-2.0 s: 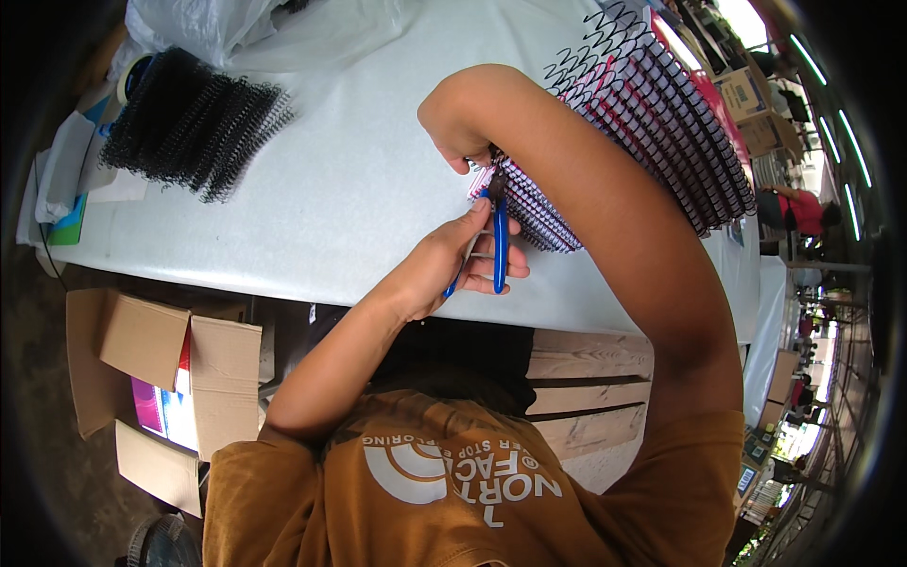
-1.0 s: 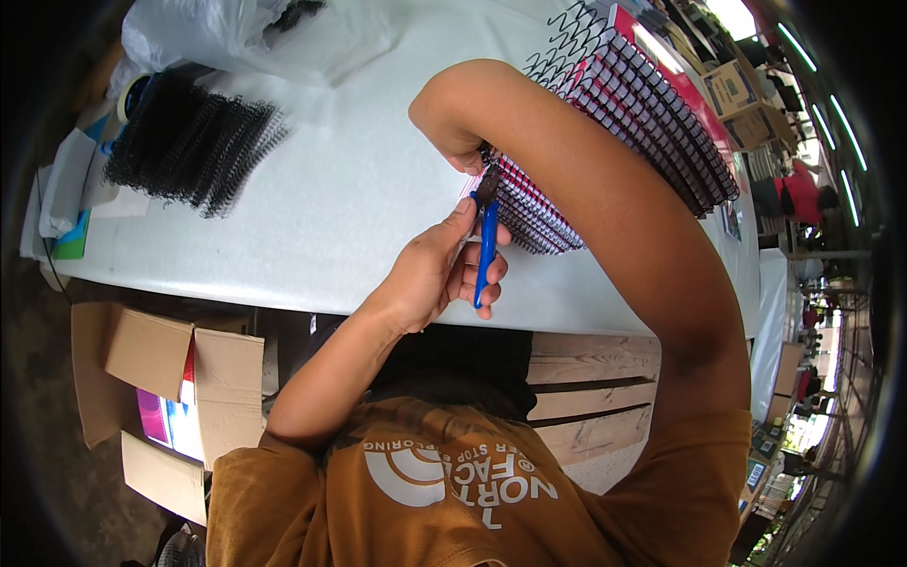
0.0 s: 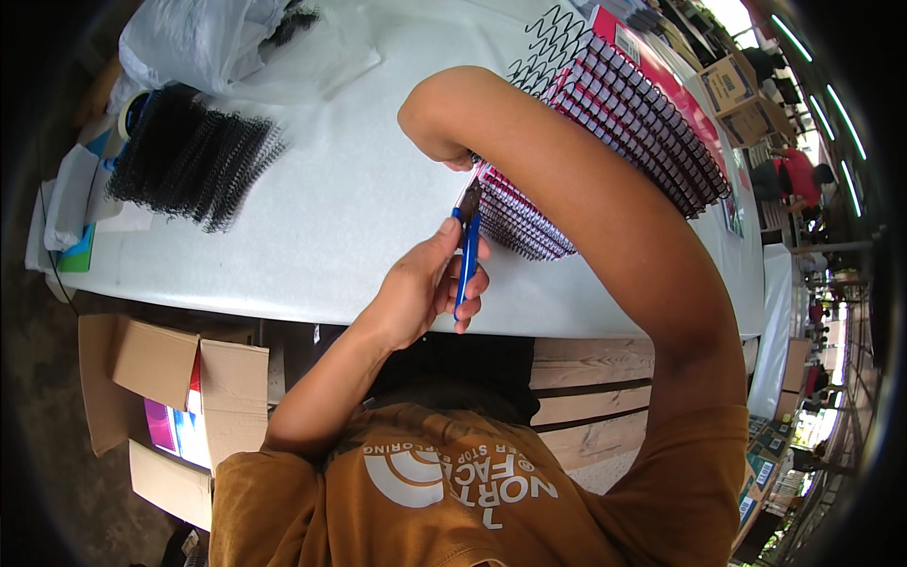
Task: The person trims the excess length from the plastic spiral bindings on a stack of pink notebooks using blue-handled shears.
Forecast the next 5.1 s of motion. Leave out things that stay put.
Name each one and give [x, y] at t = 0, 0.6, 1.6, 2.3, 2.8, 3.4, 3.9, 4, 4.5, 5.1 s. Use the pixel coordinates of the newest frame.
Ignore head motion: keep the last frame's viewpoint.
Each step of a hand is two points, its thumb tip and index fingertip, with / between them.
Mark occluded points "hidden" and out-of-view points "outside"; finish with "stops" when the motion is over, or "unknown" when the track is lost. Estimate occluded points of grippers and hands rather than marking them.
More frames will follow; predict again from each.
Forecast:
blue-handled shears: [468, 235] [490, 226] [495, 221] [498, 220] [492, 212] [511, 220] [511, 218] [511, 208] [506, 199] [523, 198]
bunch of black spiral offcuts: [476, 159] [505, 134] [492, 135] [495, 137] [492, 137] [525, 109] [518, 110] [515, 111] [512, 110] [519, 112]
left hand: [433, 220]/[489, 257] [467, 204]/[516, 239] [473, 196]/[527, 232] [468, 189]/[526, 227] [446, 190]/[518, 232] [488, 196]/[542, 237] [484, 182]/[537, 230] [480, 175]/[537, 226] [462, 172]/[534, 220] [495, 170]/[558, 210]
right hand: [473, 166]/[464, 158] [510, 153]/[495, 140] [489, 151]/[472, 146] [492, 153]/[469, 145] [492, 150]/[472, 143] [522, 137]/[512, 112] [520, 127]/[501, 126] [518, 122]/[497, 122] [517, 118]/[492, 114] [531, 108]/[514, 91]

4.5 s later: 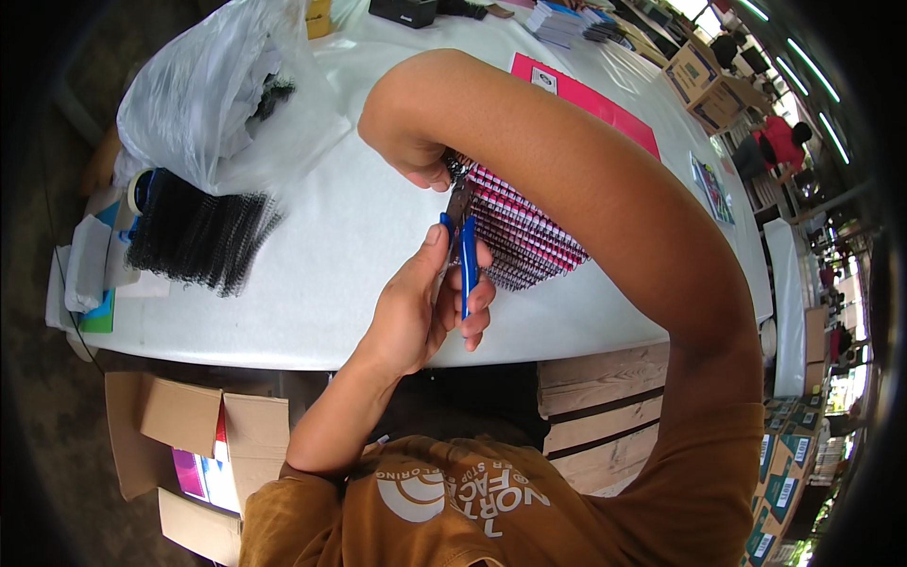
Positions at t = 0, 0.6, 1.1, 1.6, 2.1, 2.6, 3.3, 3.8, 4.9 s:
blue-handled shears: [458, 244] [472, 239] [473, 245] [483, 250] [492, 236] [495, 246] [512, 224] [528, 217] [280, 267]
bunch of black spiral offcuts: [455, 163] [462, 163] [460, 162] [457, 161] [453, 164] [440, 159] [423, 146] [404, 125] hidden
left hand: [417, 228]/[486, 257] [442, 222]/[510, 243] [440, 228]/[510, 249] [437, 229]/[514, 253] [441, 211]/[522, 230] [441, 213]/[516, 241] [440, 195]/[528, 223] [447, 182]/[542, 217] [295, 195]/[327, 176]
right hand: [459, 170]/[441, 170] [470, 159]/[456, 145] [459, 160]/[451, 146] [448, 156]/[442, 139] [443, 158]/[438, 140] [429, 151]/[433, 133] [404, 136]/[413, 120] [378, 113]/[398, 101] [281, 200]/[284, 185]

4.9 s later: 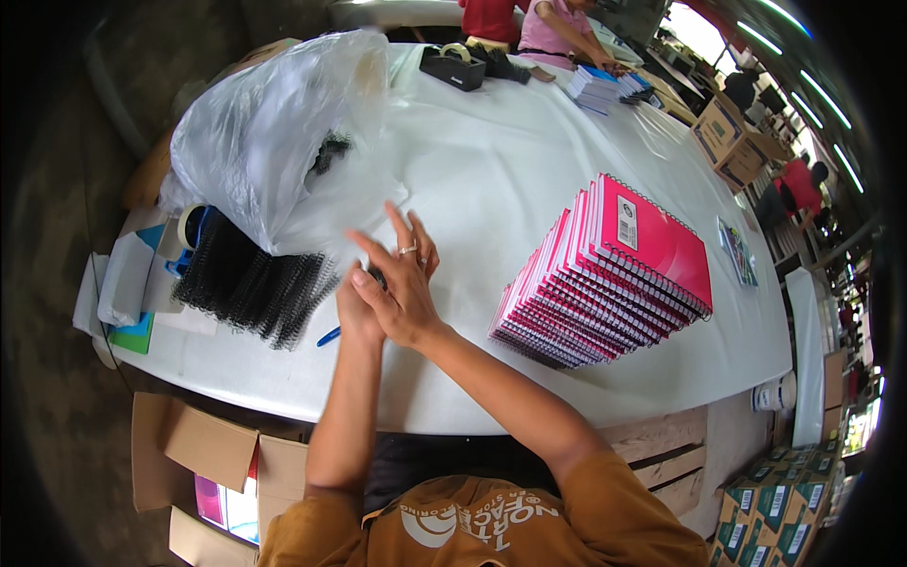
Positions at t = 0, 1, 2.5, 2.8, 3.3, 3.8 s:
blue-handled shears: [337, 329] [366, 333] [366, 333] [358, 326] [587, 365] [576, 323]
left hand: [354, 258]/[386, 244] [408, 351]/[405, 331] [509, 444]/[512, 434] [374, 342]/[349, 314] [548, 350]/[608, 349] [579, 338]/[562, 323]
right hand: [354, 275]/[353, 257] [325, 540]/[309, 514] outside [574, 467]/[583, 443] [622, 269]/[635, 257] [626, 276]/[637, 255]

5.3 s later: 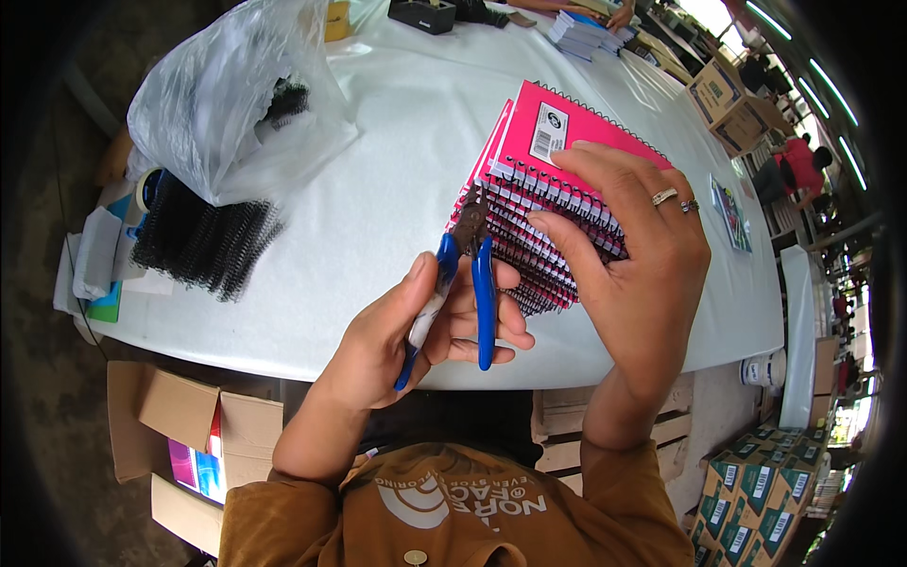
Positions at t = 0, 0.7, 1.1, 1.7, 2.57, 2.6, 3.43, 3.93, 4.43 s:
blue-handled shears: [459, 278] [361, 267] [340, 274] [299, 280] [330, 274] [322, 271] [289, 288] [281, 302] [272, 313]
left hand: [412, 231]/[501, 266] [464, 272]/[440, 245] [457, 275]/[438, 257] [438, 273]/[469, 275] [398, 255]/[485, 287] [398, 251]/[487, 288] [428, 275]/[459, 282] [425, 281]/[453, 285] [402, 273]/[477, 301]
right hand: [558, 217]/[575, 162] [551, 232]/[571, 161] [545, 242]/[566, 156] [542, 252]/[565, 149] [544, 251]/[565, 150] [544, 250]/[565, 149] [538, 264]/[563, 146] [548, 262]/[561, 145] unknown

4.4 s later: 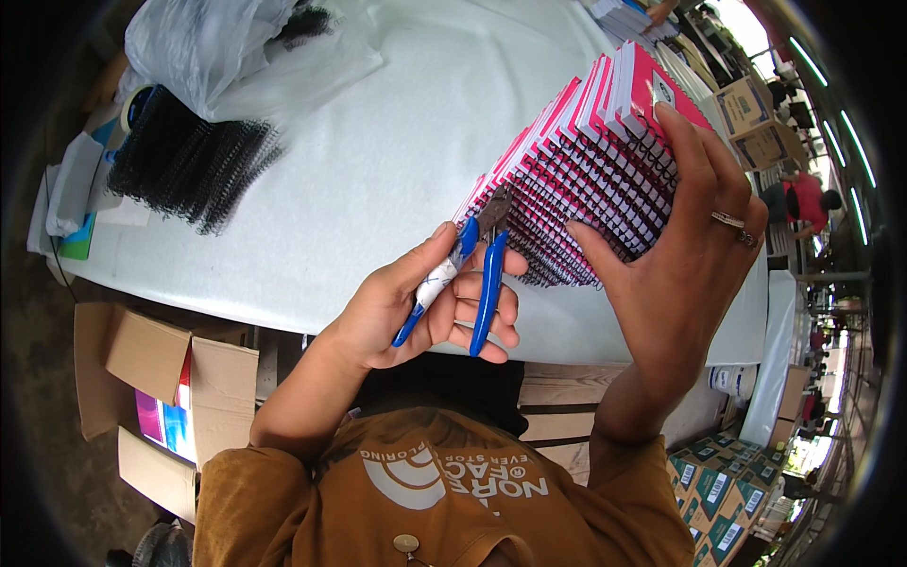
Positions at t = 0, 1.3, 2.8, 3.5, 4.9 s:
blue-handled shears: [473, 261] [458, 262] [452, 264] [443, 267] [452, 270]
left hand: [435, 217]/[514, 261] [445, 236]/[486, 255] [430, 247]/[465, 258] [426, 237]/[477, 263] [427, 237]/[487, 261]

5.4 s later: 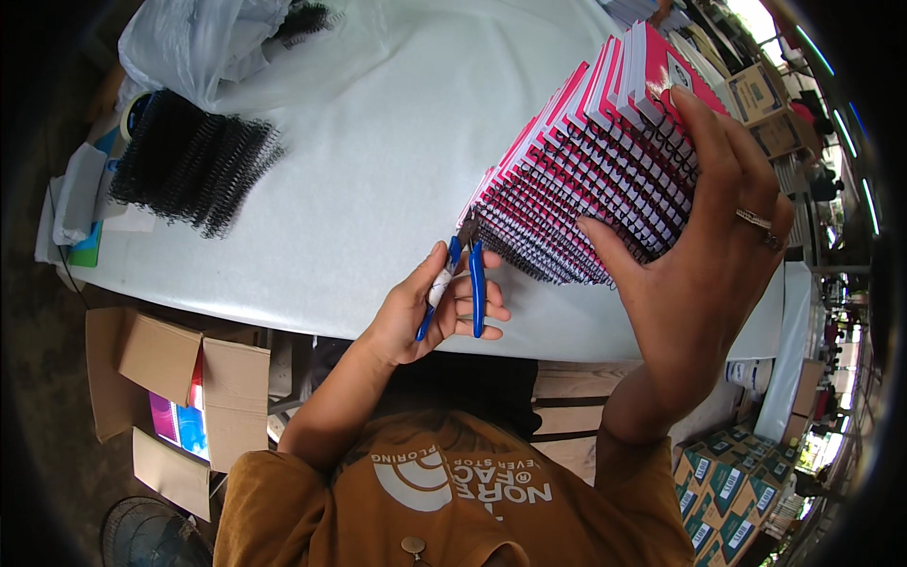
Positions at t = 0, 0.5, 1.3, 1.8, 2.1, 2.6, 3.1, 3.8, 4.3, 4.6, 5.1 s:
blue-handled shears: [461, 266] [459, 268] [464, 275] [467, 273] [470, 271] [481, 271] [482, 269] [477, 266] [474, 273] [454, 266] [453, 268]
left hand: [436, 241]/[496, 261] [432, 240]/[498, 260] [437, 246]/[504, 263] [440, 241]/[506, 261] [443, 241]/[510, 258] [452, 244]/[514, 252] [447, 243]/[517, 253] [450, 240]/[513, 254] [458, 253]/[485, 268] [437, 230]/[484, 271] [433, 238]/[487, 270]
right hand: [619, 226]/[680, 102] [619, 225]/[682, 100] [653, 316]/[770, 344] [543, 258]/[602, 230] [544, 256]/[611, 232] [545, 265]/[609, 232] [546, 260]/[613, 230] [548, 262]/[616, 231] [541, 261]/[609, 232] [538, 259]/[599, 229] [528, 257]/[584, 222]

